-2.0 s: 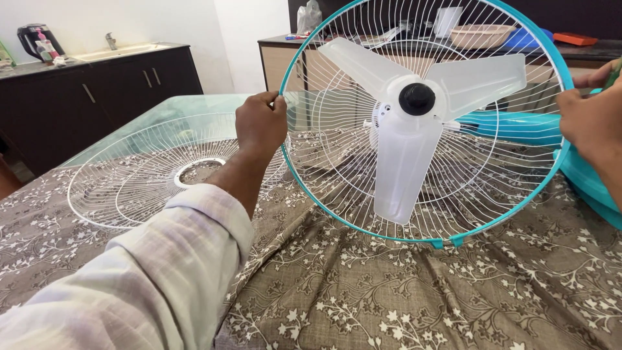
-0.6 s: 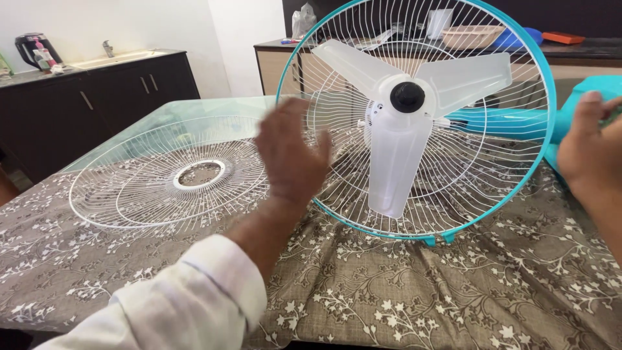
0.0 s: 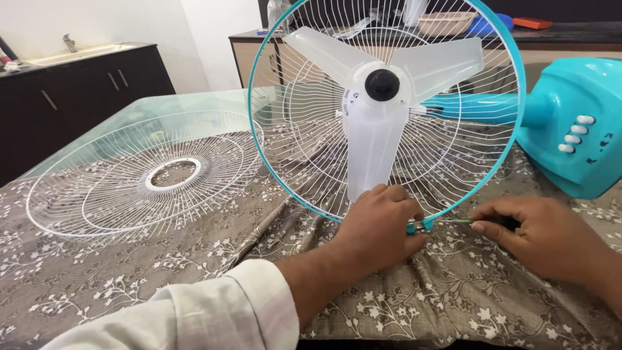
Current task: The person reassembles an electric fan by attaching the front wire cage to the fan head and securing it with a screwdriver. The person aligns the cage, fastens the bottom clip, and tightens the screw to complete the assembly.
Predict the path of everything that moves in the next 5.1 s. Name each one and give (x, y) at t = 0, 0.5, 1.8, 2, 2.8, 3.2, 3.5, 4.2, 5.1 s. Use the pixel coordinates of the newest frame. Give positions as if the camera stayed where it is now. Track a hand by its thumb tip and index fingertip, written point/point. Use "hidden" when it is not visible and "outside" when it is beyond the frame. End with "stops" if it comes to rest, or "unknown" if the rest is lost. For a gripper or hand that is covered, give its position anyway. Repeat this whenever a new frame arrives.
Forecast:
teal plastic rim ring: (387, 95) (384, 99) (395, 137) (399, 145) (399, 149) stops
green-handled screwdriver: (486, 221) (473, 227) (471, 215) (470, 217) (475, 221) (469, 220) (468, 221) (467, 227) (507, 228)
left hand: (425, 242)/(416, 219) (424, 237)/(420, 221) (429, 235)/(424, 220) (430, 235)/(424, 219) (429, 236)/(422, 222) (427, 235)/(420, 222) (428, 233)/(422, 217) (428, 233)/(421, 220) (318, 201)/(310, 208)
right hand: (471, 228)/(478, 219) (460, 233)/(465, 225) (459, 224)/(465, 215) (461, 220)/(464, 218) (467, 234)/(477, 229) (462, 218)/(460, 213) (469, 216)/(484, 236) (471, 223)/(476, 239) (506, 147)/(533, 140)

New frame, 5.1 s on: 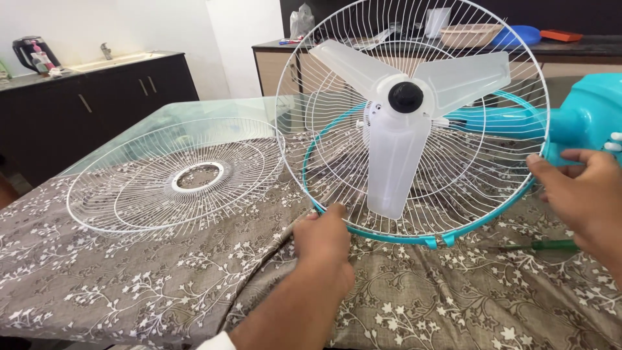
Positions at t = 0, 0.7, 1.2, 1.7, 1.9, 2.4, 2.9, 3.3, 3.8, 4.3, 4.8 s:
teal plastic rim ring: (424, 163) (419, 123) (416, 76) (414, 99) (415, 104) (412, 107) (415, 111) (415, 113) (415, 114) (413, 110) (415, 108)
left hand: (340, 209)/(333, 215) (330, 212)/(328, 208) (314, 177)/(299, 163) (312, 182)/(301, 173) (311, 189)/(299, 178) (308, 194)/(296, 184) (311, 195)/(298, 186) (311, 198)/(299, 189) (312, 201)/(296, 191) (276, 131)/(271, 130) (281, 75)/(281, 85)
right hand: (536, 162)/(565, 156) (529, 167)/(542, 146) (525, 120)/(536, 121) (540, 142)/(557, 138) (541, 149)/(555, 144) (537, 152)/(549, 148) (536, 146)/(546, 145) (537, 149)/(549, 145) (533, 154)/(549, 148) (540, 128)/(555, 108) (539, 61)/(541, 43)

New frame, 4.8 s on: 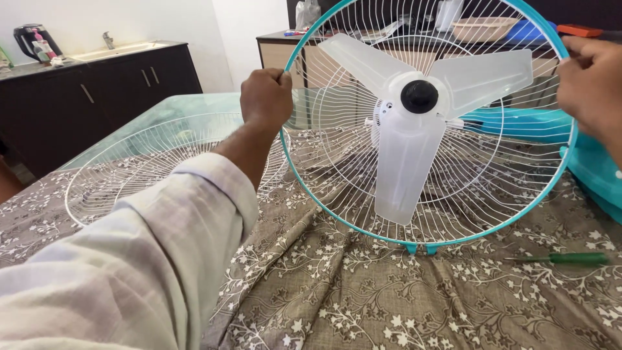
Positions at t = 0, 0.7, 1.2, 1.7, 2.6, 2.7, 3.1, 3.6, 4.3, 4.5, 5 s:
left hand: (287, 74)/(287, 85) (288, 70)/(288, 81) (291, 59)/(291, 82) (295, 53)/(299, 71) (294, 54)/(302, 70) (294, 53)/(303, 70) stops
right hand: (563, 61)/(564, 42) (561, 56)/(562, 34) (558, 43)/(557, 30) (551, 37)/(539, 30) (545, 39)/(532, 28) (544, 39)/(535, 31) (544, 37)/(535, 32) (551, 38)/(542, 56) (547, 34)/(535, 30) (544, 36)/(535, 41) (547, 36)/(535, 48)

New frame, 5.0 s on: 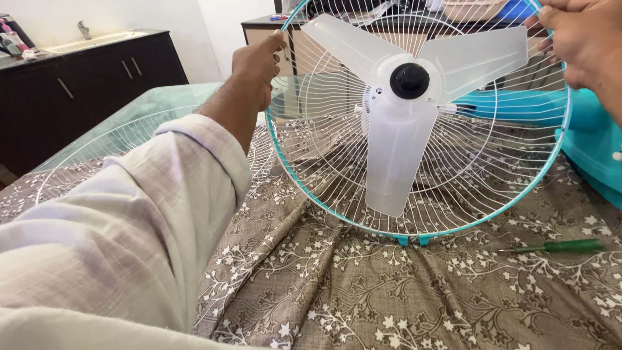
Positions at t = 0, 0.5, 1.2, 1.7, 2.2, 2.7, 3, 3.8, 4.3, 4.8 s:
left hand: (281, 35)/(286, 52) (277, 43)/(279, 59) (262, 88)/(271, 109) (259, 120)/(269, 137) (263, 125)/(272, 142) (363, 192)/(358, 188) (381, 252)/(386, 232) (392, 254)/(391, 239) (394, 248)/(394, 237) (399, 255)/(399, 233)
right hand: (544, 12)/(530, 25) (546, 26)/(543, 16) (554, 93)/(562, 82) (537, 129)/(537, 119) (545, 132)/(541, 126) (526, 144)/(558, 124) (445, 245)/(426, 218) (435, 249)/(430, 234) (435, 248)/(430, 232) (468, 243)/(476, 221)

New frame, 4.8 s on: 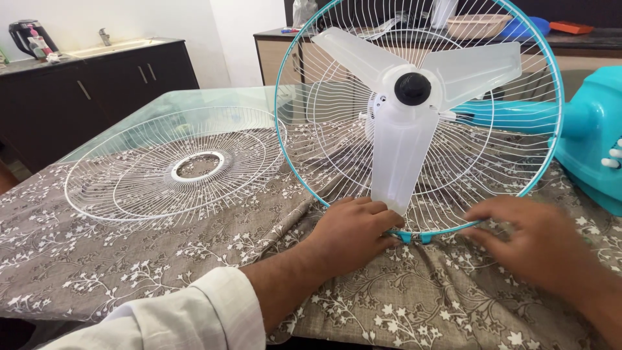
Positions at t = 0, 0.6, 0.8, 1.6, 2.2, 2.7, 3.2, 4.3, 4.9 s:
green-handled screwdriver: (547, 243) (551, 243) (520, 240) (479, 242) (480, 242) (477, 245) (478, 243) (474, 237) (481, 204)
teal table fan with white blades: (423, 104) (423, 104) (423, 104) (423, 104) (423, 104) (423, 104) (423, 104) (423, 99) (425, 90)
left hand: (397, 245)/(398, 225) (397, 244)/(400, 229) (399, 244)/(400, 231) (401, 241)/(401, 228) (403, 242)/(400, 232) (403, 244)/(399, 232) (404, 244)/(399, 231) (395, 226)/(392, 216) (397, 184)/(397, 175)
right hand: (463, 237)/(471, 217) (544, 248)/(542, 241) (510, 244)/(511, 238) (472, 246)/(479, 242) (475, 246)/(480, 246) (468, 252)/(475, 243) (471, 247)/(480, 244) (473, 236)/(476, 236) (471, 205)/(479, 193)

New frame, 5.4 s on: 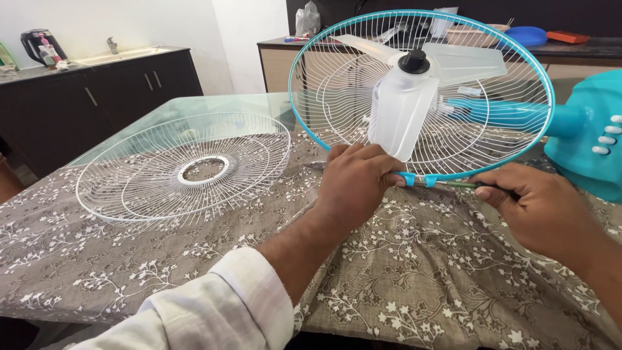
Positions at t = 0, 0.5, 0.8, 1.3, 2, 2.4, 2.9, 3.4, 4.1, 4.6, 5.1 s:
green-handled screwdriver: (476, 186) (477, 178) (475, 168) (474, 157) (479, 170) (478, 188) (481, 174) (480, 169) (474, 173) (474, 183) (471, 218)
left hand: (406, 179)/(400, 170) (406, 164)/(400, 155) (405, 154)/(400, 146) (405, 149)/(400, 144) (408, 160)/(402, 151) (406, 172)/(401, 163) (406, 166)/(403, 158) (406, 163)/(401, 149) (400, 160)/(398, 150) (397, 173)/(397, 165) (393, 205)/(393, 199)
right hand: (470, 192)/(478, 184) (474, 185)/(480, 175) (479, 167)/(475, 175) (479, 153)/(479, 159) (475, 176)/(487, 170) (470, 192)/(477, 186) (483, 182)/(491, 174) (483, 175)/(490, 169) (488, 178)/(486, 179) (483, 183)/(484, 182) (479, 216)/(487, 225)

